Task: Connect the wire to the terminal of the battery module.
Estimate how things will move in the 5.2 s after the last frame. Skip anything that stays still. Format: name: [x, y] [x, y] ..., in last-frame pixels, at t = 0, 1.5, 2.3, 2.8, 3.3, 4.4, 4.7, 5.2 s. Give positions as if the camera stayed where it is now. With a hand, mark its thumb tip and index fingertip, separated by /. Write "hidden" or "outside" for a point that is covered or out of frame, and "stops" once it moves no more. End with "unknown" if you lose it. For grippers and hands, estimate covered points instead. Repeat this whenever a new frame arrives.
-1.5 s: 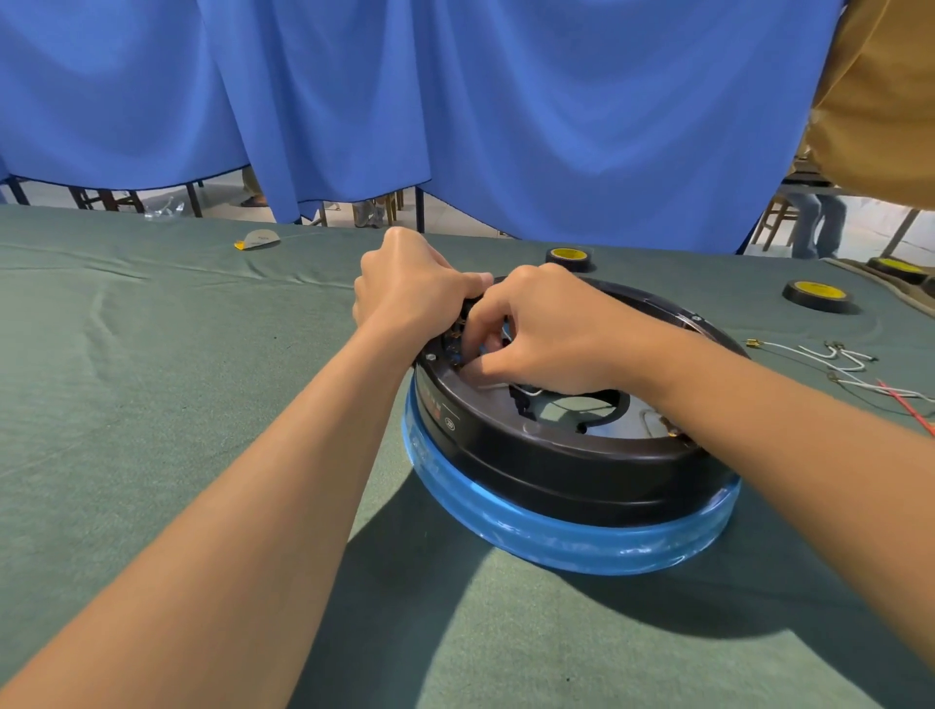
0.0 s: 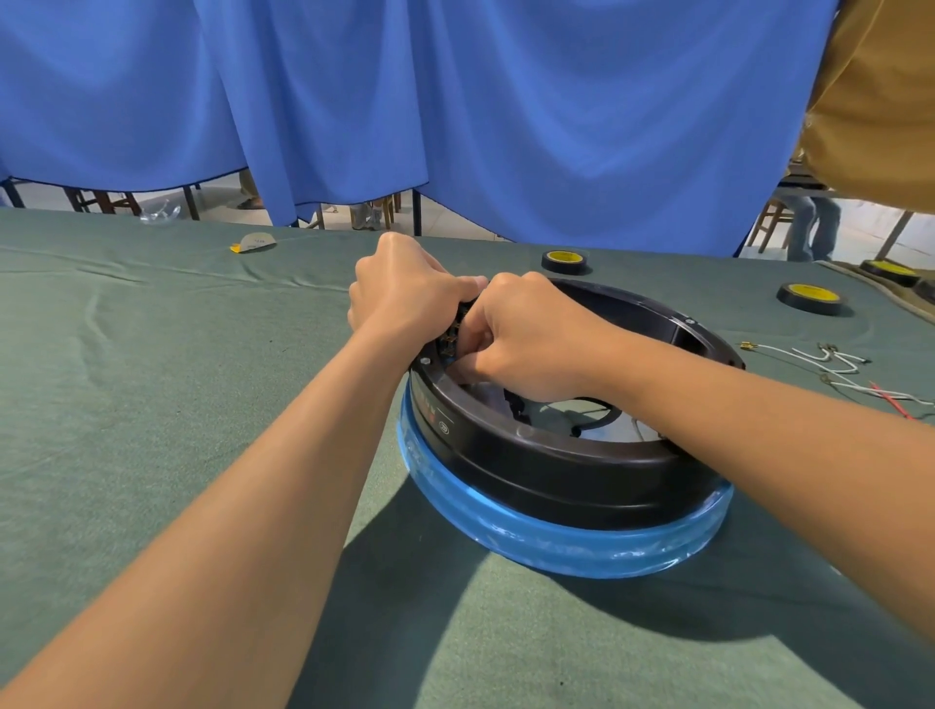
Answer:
white wire with brass connectors: hidden [513, 385] [507, 387] [504, 388] [507, 386] [507, 389] [525, 387] [543, 413]
left hand: [476, 272]/[451, 282] [485, 271]/[453, 285] [480, 272]/[450, 283] [457, 275]/[455, 301] [433, 307]/[422, 364] [426, 310]/[414, 376] [425, 307]/[410, 375] [423, 311]/[404, 379]
right hand: [444, 369]/[448, 378] [468, 353]/[461, 362] [464, 351]/[463, 361] [461, 349]/[465, 358] [460, 350]/[466, 362] [454, 345]/[455, 357] [472, 328]/[467, 340] [472, 371]/[449, 373]

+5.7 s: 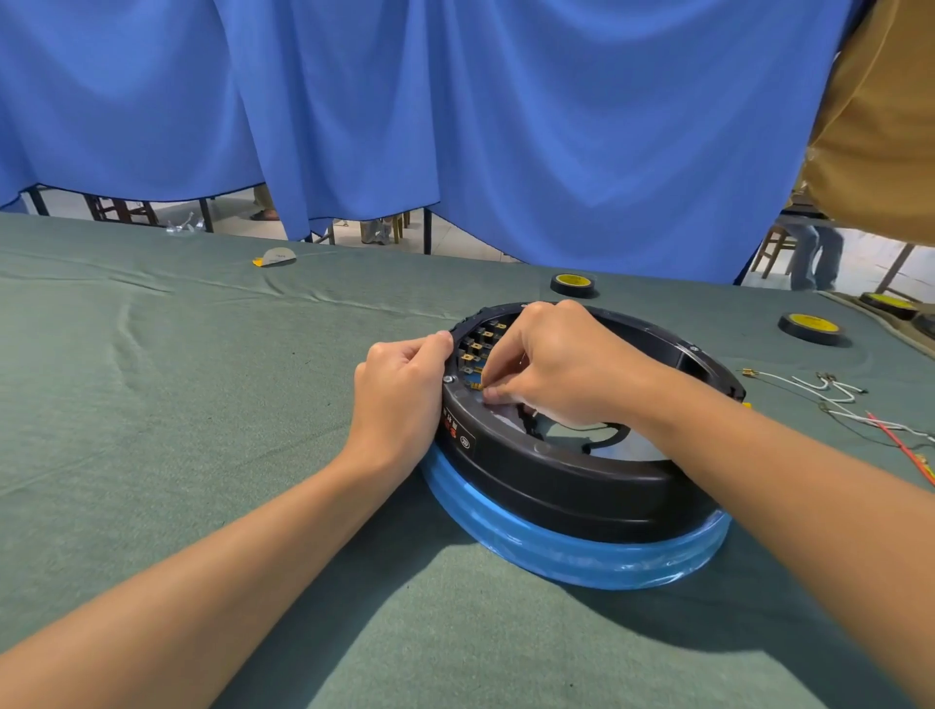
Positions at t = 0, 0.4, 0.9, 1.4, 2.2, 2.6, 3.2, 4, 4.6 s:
white wire with brass connectors: [538, 418] [543, 425] [544, 424] [546, 422] [519, 404] [540, 403] [532, 408] [541, 408] [542, 410]
left hand: [447, 329]/[423, 392] [445, 331]/[417, 391] [447, 341]/[434, 389] [445, 337]/[439, 385] [447, 341]/[433, 389] [448, 341]/[463, 372] [462, 340]/[482, 354] [476, 347]/[508, 326] [473, 347]/[507, 329]
right hand: [477, 390]/[472, 392] [474, 386]/[471, 392] [470, 382]/[484, 407] [470, 375]/[472, 392] [491, 360]/[477, 367] [530, 324]/[513, 342] [505, 351]/[487, 365] [523, 345]/[506, 354] [520, 350]/[517, 364]

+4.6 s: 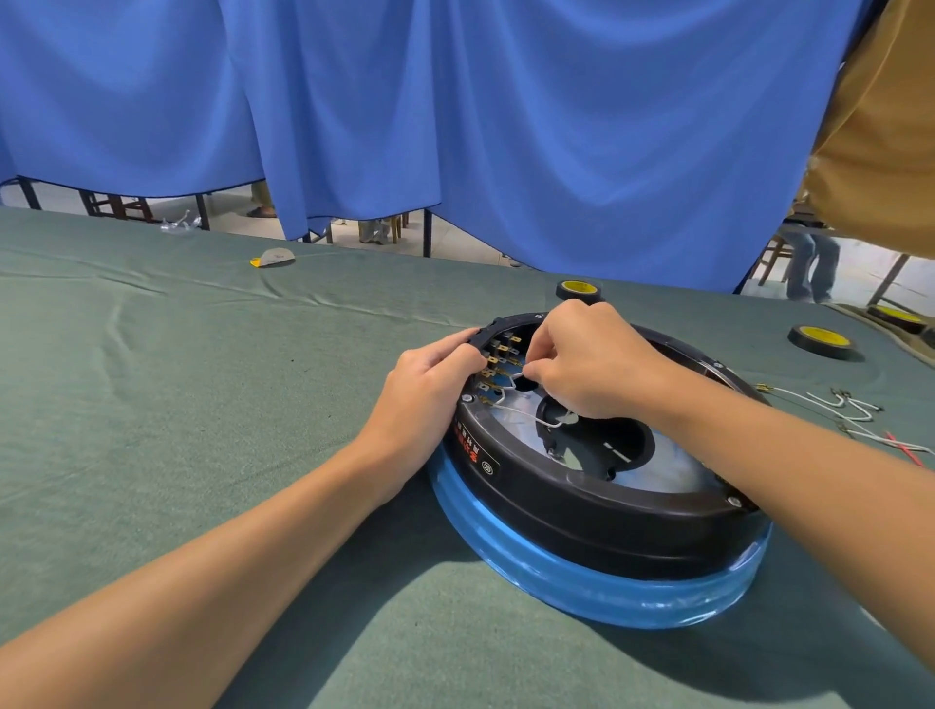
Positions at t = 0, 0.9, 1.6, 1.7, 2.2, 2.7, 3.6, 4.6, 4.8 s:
white wire with brass connectors: [552, 424] [547, 423] [550, 431] [553, 432] [572, 400] stops
white wire with brass connectors: [847, 403] [847, 403] [847, 403] [847, 403] [847, 403] [830, 404] [886, 389] [818, 353] [799, 347]
left hand: [485, 360]/[521, 341] [476, 345]/[489, 380] [474, 346]/[489, 382] [472, 345]/[492, 381] [526, 336]/[541, 312] [867, 411]/[797, 370] [856, 438]/[786, 412] [861, 361]/[875, 375] [817, 345]/[836, 360]
right hand: [531, 361]/[527, 376] [525, 368]/[503, 381] [497, 377]/[481, 392] [497, 378]/[479, 389] [609, 362]/[604, 388] [880, 419]/[853, 418] [932, 382]/[920, 377] outside/[908, 355] outside

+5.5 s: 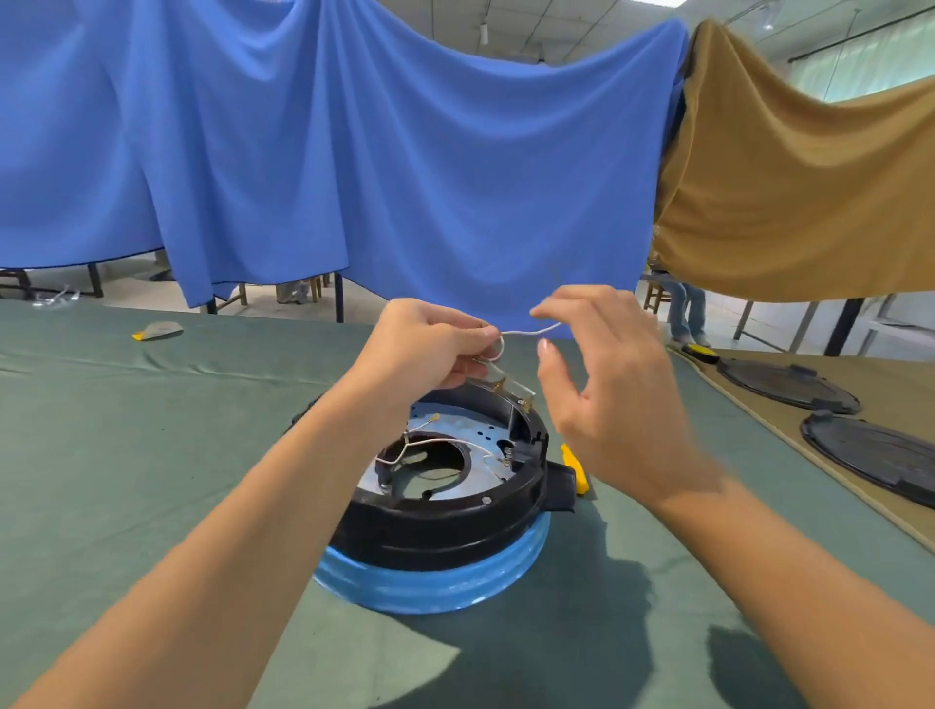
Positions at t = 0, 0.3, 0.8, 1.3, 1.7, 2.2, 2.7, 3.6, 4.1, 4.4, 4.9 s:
white wire with brass connectors: [507, 336] [437, 301] [417, 327] [435, 365] [439, 376] [443, 399] [396, 424] [400, 443] [402, 437] stops
left hand: [491, 330]/[500, 340] [411, 304]/[417, 306] [391, 332]/[397, 325] [405, 362]/[414, 350] [410, 373]/[418, 360] [379, 362]/[369, 344] [344, 381]/[356, 375] stops
right hand: [547, 342]/[536, 316] [496, 296]/[485, 283] [484, 262]/[471, 243] [413, 350]/[411, 377] [417, 348]/[410, 358] [443, 358]/[435, 362] [385, 378]/[377, 385] [389, 414]/[383, 421] [390, 413]/[382, 421] [386, 412]/[378, 418] [381, 409]/[375, 412]

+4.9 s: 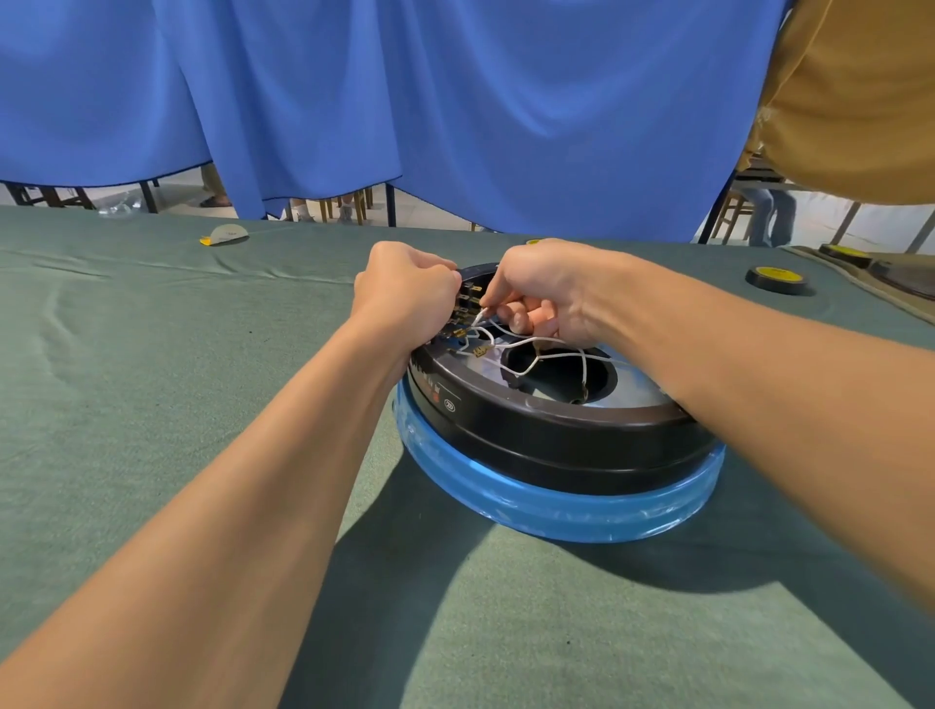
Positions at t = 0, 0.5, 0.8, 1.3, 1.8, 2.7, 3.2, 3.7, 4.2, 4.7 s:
white wire with brass connectors: [507, 341] [506, 340] [505, 343] [500, 351] [507, 340] [509, 338] [502, 338] [506, 337] [504, 336] [487, 345]
right hand: [493, 308]/[485, 312] [465, 292]/[463, 290] [481, 299]/[475, 298] [478, 310]/[474, 298] [481, 295]/[486, 297] [489, 302]/[491, 293] [480, 297]/[483, 295] [504, 283]/[516, 295] [493, 282]/[497, 300] [467, 330]/[452, 328]

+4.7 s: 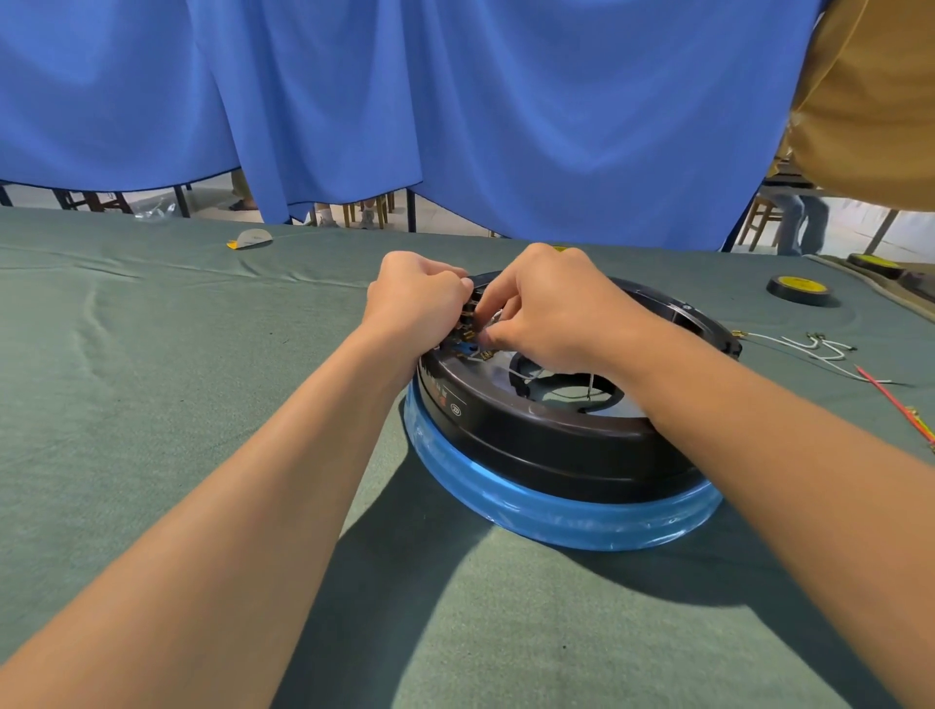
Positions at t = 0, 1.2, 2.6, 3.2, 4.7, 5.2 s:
left hand: [460, 281]/[470, 274] [459, 282]/[474, 276] [450, 284]/[459, 287] [428, 299]/[420, 365] stops
right hand: [477, 335]/[463, 333] [480, 323]/[482, 321] [486, 319]/[474, 324] [476, 320]/[478, 317] [462, 351]/[465, 350] [465, 342]/[468, 341]

